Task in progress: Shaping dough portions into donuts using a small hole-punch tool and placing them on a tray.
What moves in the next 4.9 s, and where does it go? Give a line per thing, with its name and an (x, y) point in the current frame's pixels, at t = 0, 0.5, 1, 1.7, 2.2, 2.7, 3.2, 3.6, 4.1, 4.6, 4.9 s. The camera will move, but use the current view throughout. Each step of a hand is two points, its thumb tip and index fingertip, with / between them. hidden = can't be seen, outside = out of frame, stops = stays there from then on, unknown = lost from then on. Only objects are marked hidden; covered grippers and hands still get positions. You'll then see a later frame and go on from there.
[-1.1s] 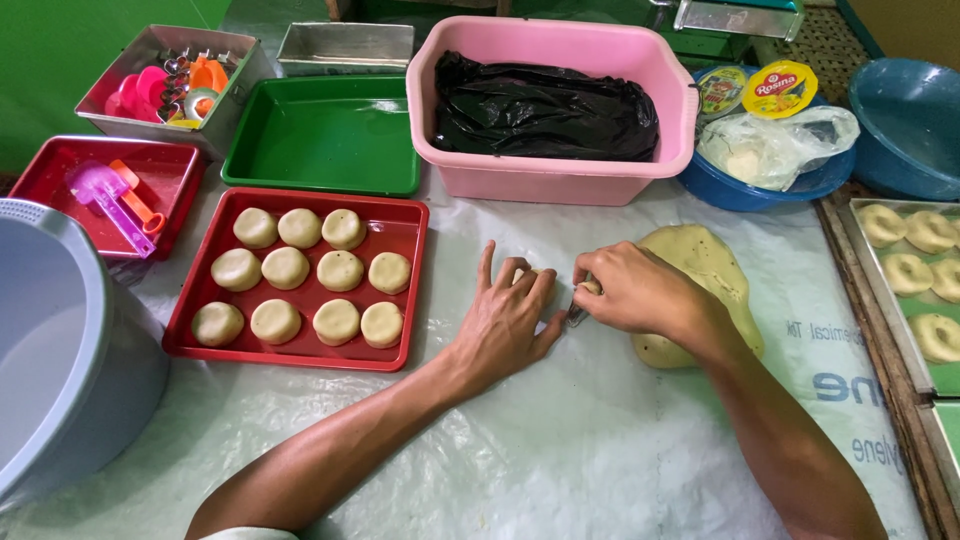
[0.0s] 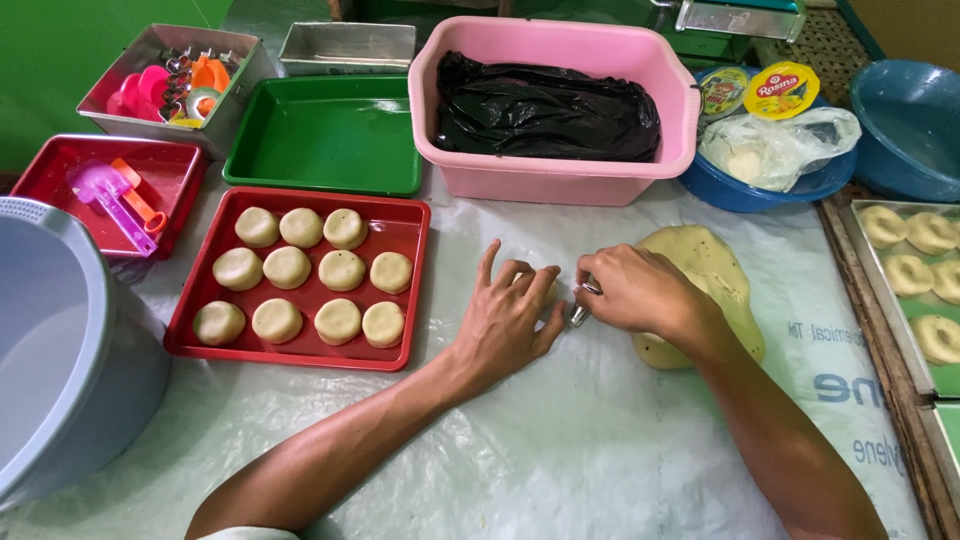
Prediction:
round donut dough piece: (523, 279) (534, 283) (542, 284) (552, 260) (932, 277) outside outside outside outside outside hidden
left hand: (558, 297)/(556, 268) (539, 286)/(518, 271) (532, 287)/(526, 269) (533, 264)/(526, 248) (715, 327)/(734, 275) outside (950, 522)/outside (947, 520)/outside (840, 531)/(844, 502) (576, 420)/(579, 403) (535, 379)/(531, 361)
right hand: (584, 288)/(592, 296) (555, 276)/(550, 260) (543, 295)/(546, 276) (552, 259)/(550, 235) (895, 265)/(885, 225) outside outside outside outside (701, 375)/(682, 363) (553, 339)/(536, 323)

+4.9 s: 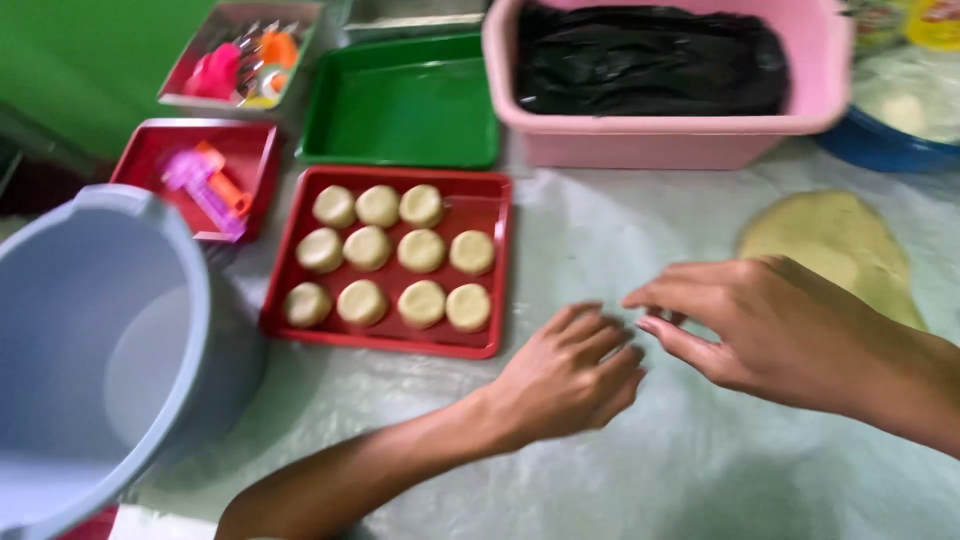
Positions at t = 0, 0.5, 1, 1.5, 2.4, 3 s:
round donut dough piece: (422, 206) (422, 206) (413, 211) (419, 216) (520, 215) (608, 262)
left hand: (638, 371)/(633, 350) (583, 320)/(567, 303) (578, 314)/(565, 286) (578, 320)/(563, 289) (579, 318)/(554, 256) (623, 303)/(606, 234)
right hand: (663, 328)/(641, 309) (436, 248)/(439, 232) (428, 229)/(403, 206) (431, 230)/(421, 211) (530, 215)/(527, 164) (627, 262)/(621, 240)

